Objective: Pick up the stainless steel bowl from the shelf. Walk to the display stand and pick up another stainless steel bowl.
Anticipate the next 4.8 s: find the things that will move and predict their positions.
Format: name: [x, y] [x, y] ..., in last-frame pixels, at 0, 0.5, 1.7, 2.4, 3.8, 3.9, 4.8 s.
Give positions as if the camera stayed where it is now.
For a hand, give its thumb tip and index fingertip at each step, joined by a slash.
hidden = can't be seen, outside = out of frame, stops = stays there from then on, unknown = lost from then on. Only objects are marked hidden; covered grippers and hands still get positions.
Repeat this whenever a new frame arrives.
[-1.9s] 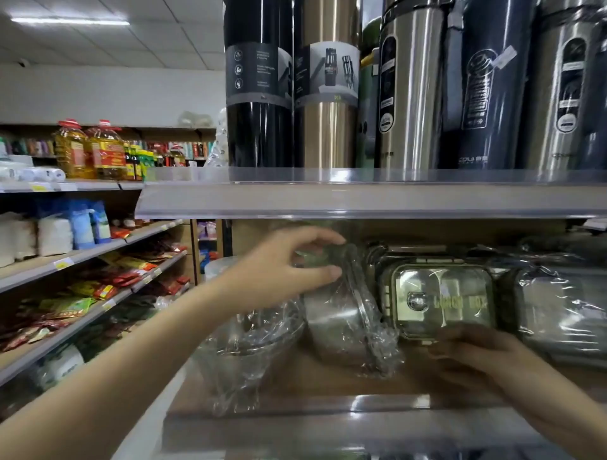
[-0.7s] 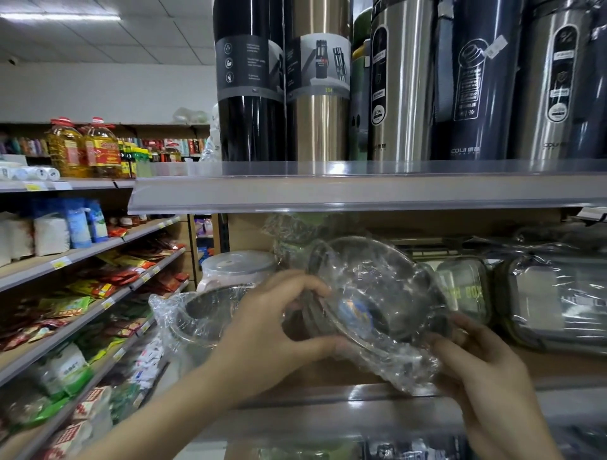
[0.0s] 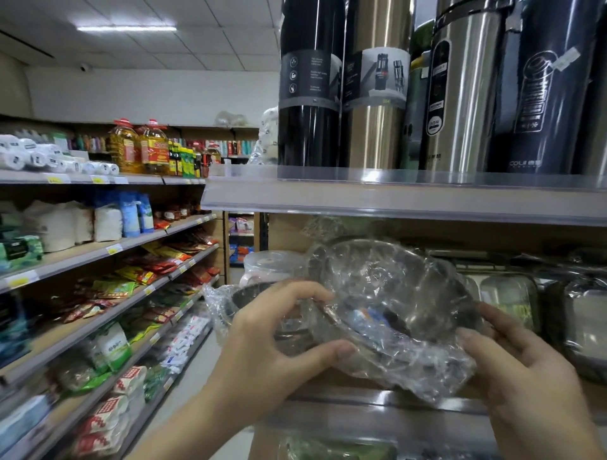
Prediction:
plastic-wrapped stainless steel bowl: [391, 307] [293, 274] [280, 305] [299, 298] [337, 312] [337, 312] hidden
left hand: [351, 348]/[332, 292] [250, 309]/[241, 268] [239, 315]/[245, 289] [266, 308]/[259, 273] outside outside unknown
right hand: [452, 322]/[462, 291] [343, 280]/[357, 253] [310, 323]/[314, 286] [338, 319]/[351, 275] outside unknown

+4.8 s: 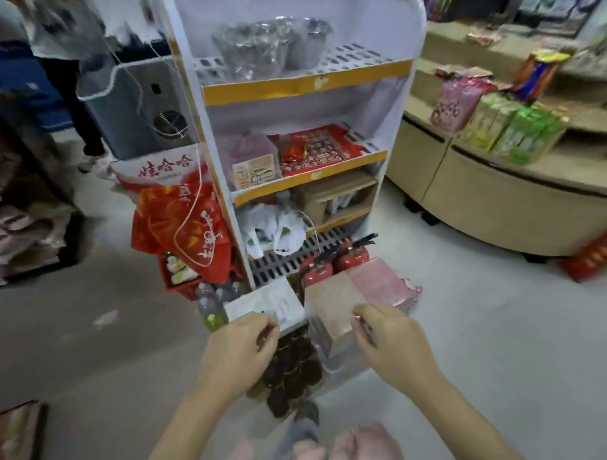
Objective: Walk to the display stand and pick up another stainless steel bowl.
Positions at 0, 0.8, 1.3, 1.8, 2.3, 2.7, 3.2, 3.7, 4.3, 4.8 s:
plastic-wrapped stainless steel bowl: [305, 42] [305, 42] [305, 42] [306, 35] outside outside [264, 19] [264, 28] [262, 33] [262, 35]
plastic-wrapped stainless steel bowl: [251, 50] [251, 50] [251, 50] [251, 50] [251, 50] [251, 50] [251, 50] [251, 50] [251, 50] [270, 65]
left hand: [280, 321]/[281, 326] [301, 51]/[301, 50] [270, 15]/[262, 8] [274, 30]/[272, 21] outside outside [247, 23]/[217, 8] [252, 27]/[223, 15] [258, 33]/[223, 14] [256, 34]/[223, 17]
right hand: [358, 314]/[360, 320] [379, 134]/[375, 141] [338, 24]/[334, 32] [327, 25]/[333, 28] outside outside [300, 11]/[292, 3] [298, 19]/[285, 10] [291, 26]/[277, 16] [292, 31]/[290, 20]

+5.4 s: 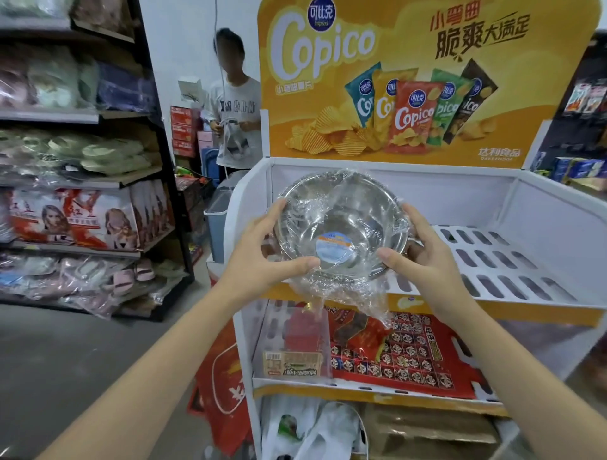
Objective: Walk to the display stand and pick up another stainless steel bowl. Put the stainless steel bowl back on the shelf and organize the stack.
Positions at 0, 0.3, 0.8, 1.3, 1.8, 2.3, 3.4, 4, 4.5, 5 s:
plastic-wrapped stainless steel bowl: [341, 230] [312, 281] outside hidden hidden hidden hidden hidden hidden hidden
plastic-wrapped stainless steel bowl: [341, 266] [319, 333] hidden hidden hidden hidden hidden hidden hidden hidden
left hand: [318, 265]/[286, 198] [286, 341]/[233, 239] unknown
right hand: [377, 252]/[398, 202] [362, 316]/[377, 237] outside unknown

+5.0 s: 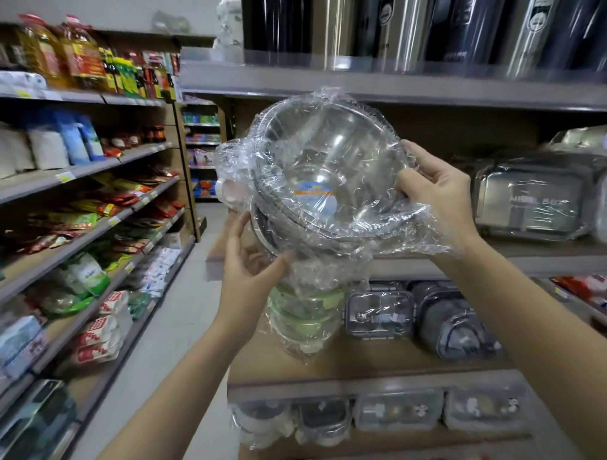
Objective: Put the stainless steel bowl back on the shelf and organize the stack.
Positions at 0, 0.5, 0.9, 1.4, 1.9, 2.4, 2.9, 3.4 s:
plastic-wrapped stainless steel bowl: [289, 242] [303, 255] hidden hidden hidden hidden [303, 210] [302, 209]
plastic-wrapped stainless steel bowl: [299, 266] [304, 272] hidden hidden hidden hidden [303, 234] [302, 229]
plastic-wrapped stainless steel bowl: [327, 171] [322, 198] [322, 202] [325, 207] [323, 211] [314, 199] [302, 182] [301, 181]
plastic-wrapped stainless steel bowl: [324, 218] [320, 239] hidden hidden hidden hidden [303, 200] [301, 199]
left hand: [291, 257]/[253, 214] [263, 227]/[235, 192] [285, 233]/[238, 175] [287, 240]/[265, 186] [289, 248]/[276, 173] [278, 220]/[267, 166] [267, 179]/[261, 163] [267, 180]/[255, 161]
right hand: [394, 180]/[395, 142] [386, 199]/[389, 162] [375, 213]/[383, 163] [376, 235]/[381, 180] [373, 246]/[367, 182] [359, 218]/[362, 169] [347, 183]/[348, 167] [337, 183]/[342, 168]

